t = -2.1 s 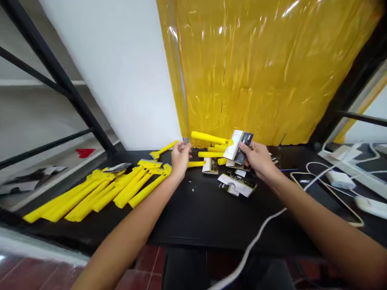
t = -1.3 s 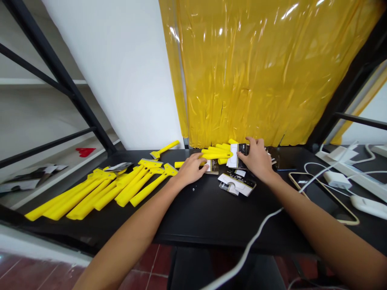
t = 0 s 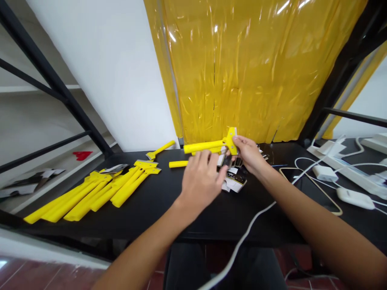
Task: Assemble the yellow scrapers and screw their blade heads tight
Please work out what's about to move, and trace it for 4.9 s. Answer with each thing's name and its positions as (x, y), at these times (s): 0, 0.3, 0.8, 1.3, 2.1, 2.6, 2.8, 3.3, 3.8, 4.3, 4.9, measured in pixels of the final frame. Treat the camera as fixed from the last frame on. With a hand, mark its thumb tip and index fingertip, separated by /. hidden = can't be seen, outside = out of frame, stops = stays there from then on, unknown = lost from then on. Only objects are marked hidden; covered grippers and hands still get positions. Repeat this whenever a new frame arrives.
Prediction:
yellow scraper: (213, 145) (221, 142) (221, 143) (221, 142) (223, 140) (217, 145) (212, 144) (195, 154) (190, 156) (209, 143) (212, 153)
black and white card sleeve: (233, 182) (230, 180) (227, 179) (227, 182) (203, 142) (205, 140) (197, 140) (211, 158) (208, 154) (226, 147) (225, 153)
left hand: (225, 168)/(219, 158) (240, 189)/(220, 168) (234, 188)/(218, 165) (234, 198)/(220, 166) (206, 158)/(196, 130) (203, 152)/(196, 134) (193, 144)/(190, 137) (208, 154)/(208, 152) (205, 152)/(204, 148) (184, 143)/(188, 146) (203, 162)/(206, 157)
right hand: (230, 136)/(228, 142) (238, 131)/(238, 139) (239, 132)/(238, 139) (239, 132)/(240, 139) (242, 132)/(243, 139) (234, 143)/(234, 144) (229, 144)/(229, 143) (210, 159)/(213, 159) (217, 146)/(214, 150) (225, 143)/(226, 148) (227, 151)/(234, 158)

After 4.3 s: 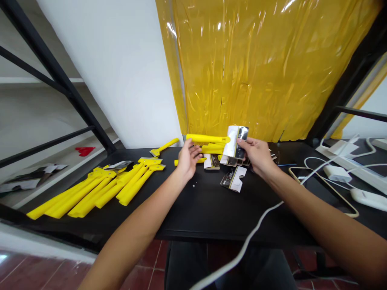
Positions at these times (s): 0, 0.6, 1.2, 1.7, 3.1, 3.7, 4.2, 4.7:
yellow scraper: (218, 140) (220, 151) (216, 154) (218, 153) (218, 153) hidden hidden hidden
black and white card sleeve: (236, 144) (233, 151) (233, 154) (233, 154) (233, 154) hidden hidden hidden
yellow scraper: (163, 147) (163, 147) (165, 147) (163, 149) (253, 131) (251, 135) (250, 137) (247, 138)
black and white card sleeve: (233, 178) (233, 178) (233, 178) (233, 178) (238, 178) (217, 145) (217, 150) (212, 144)
left hand: (192, 139)/(195, 143) (210, 160)/(213, 155) (180, 150)/(180, 146) (160, 153)/(154, 147) (247, 189)/(235, 182) (212, 149)/(215, 141) (214, 155)/(214, 151) (208, 146)/(215, 146)
right hand: (236, 140)/(236, 145) (236, 148)/(243, 156) (235, 148)/(247, 141) (236, 144)/(243, 137) (241, 135)/(247, 139) (243, 134)/(240, 132) stops

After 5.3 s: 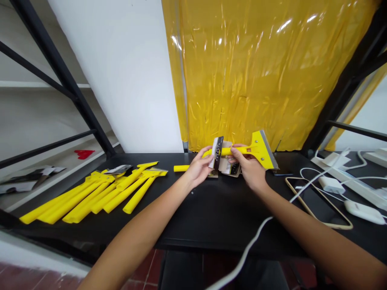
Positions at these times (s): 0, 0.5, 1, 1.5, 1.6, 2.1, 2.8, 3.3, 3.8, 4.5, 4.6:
yellow scraper: (239, 151) (218, 144) (211, 148) (201, 154) (201, 154) (207, 151) (221, 153) (221, 153) hidden hidden hidden
black and white card sleeve: (216, 153) (201, 146) (195, 146) (219, 158) (219, 160) (225, 153) (237, 154) (234, 155) hidden hidden hidden
yellow scraper with card sleeve: (184, 168) (184, 168) (184, 168) (184, 168) (184, 168) (184, 168) (200, 167) (201, 153) (217, 158) (219, 161) (219, 161)
left hand: (214, 156)/(211, 147) (201, 147)/(198, 145) (190, 143)/(195, 143) (216, 155)/(216, 155) (217, 156)/(216, 156) (214, 151)/(215, 153) (201, 170)/(203, 164) (200, 158)/(202, 152) (217, 162)/(223, 154) (210, 164)/(220, 158) (209, 165)/(218, 158)
right hand: (232, 148)/(231, 147) (237, 145)/(235, 142) (229, 151)/(227, 153) (219, 164)/(220, 163) (219, 164)/(221, 166) (225, 154)/(225, 160) (236, 154)/(237, 162) (234, 157)/(237, 165) (232, 156)/(236, 166) (229, 162)/(239, 170) (229, 162)/(239, 172)

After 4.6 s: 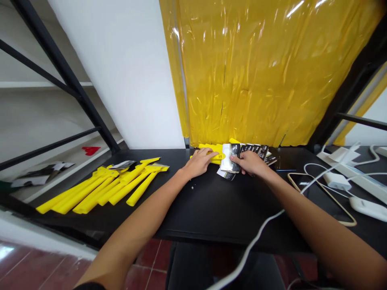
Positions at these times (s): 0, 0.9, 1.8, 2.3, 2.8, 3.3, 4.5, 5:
yellow scraper with card sleeve: (218, 157) (216, 162) (206, 174) stops
black and white card sleeve: (123, 165) hidden (215, 161) (215, 157) (223, 154) (229, 149) (210, 151) (209, 147)
yellow scraper: (133, 173) (133, 173) (133, 173) (135, 167) (221, 143) (236, 154) (245, 141) (235, 146)
right hand: (229, 158)/(239, 168) (228, 159)/(242, 162) (217, 159)/(215, 158) (222, 154)/(219, 152) (225, 148)/(218, 153) (240, 138)/(233, 150) (265, 129)/(248, 136) (241, 139)/(233, 142)

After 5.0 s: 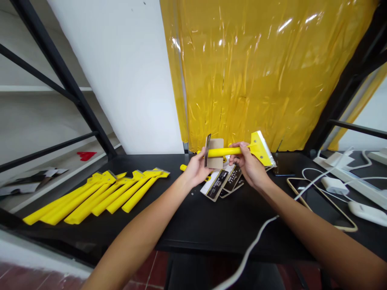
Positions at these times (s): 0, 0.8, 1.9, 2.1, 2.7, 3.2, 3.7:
black and white card sleeve: (212, 151) (209, 151) (194, 142) (196, 148) (201, 147) (222, 160) (219, 155)
yellow scraper: (237, 151) (235, 154) (213, 148) (212, 148) (214, 148) (206, 154) (202, 152)
left hand: (206, 148)/(217, 149) (207, 146)/(213, 148) (190, 136)/(200, 138) (199, 144)/(203, 143) (197, 140)/(199, 140) (218, 153)/(220, 154) (217, 154)/(215, 153)
right hand: (242, 143)/(234, 147) (224, 157)/(224, 150) (229, 154)/(229, 156) (229, 154)/(230, 156) (229, 154)/(228, 154) (220, 164)/(222, 165) (227, 152)/(222, 154)

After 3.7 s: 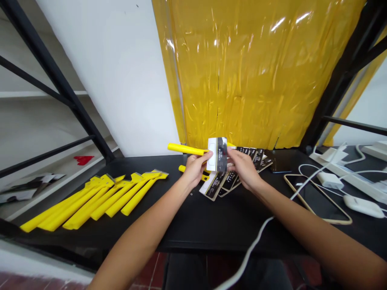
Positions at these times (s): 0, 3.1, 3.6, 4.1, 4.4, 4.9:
black and white card sleeve: (217, 155) (231, 162) stops
yellow scraper: (200, 152) (219, 162) stops
stack of black and white card sleeves: (34, 186) hidden hidden (133, 154) (169, 165) (163, 169)
right hand: (225, 152)/(220, 154) (226, 163)/(229, 152) (227, 164)/(230, 154) stops

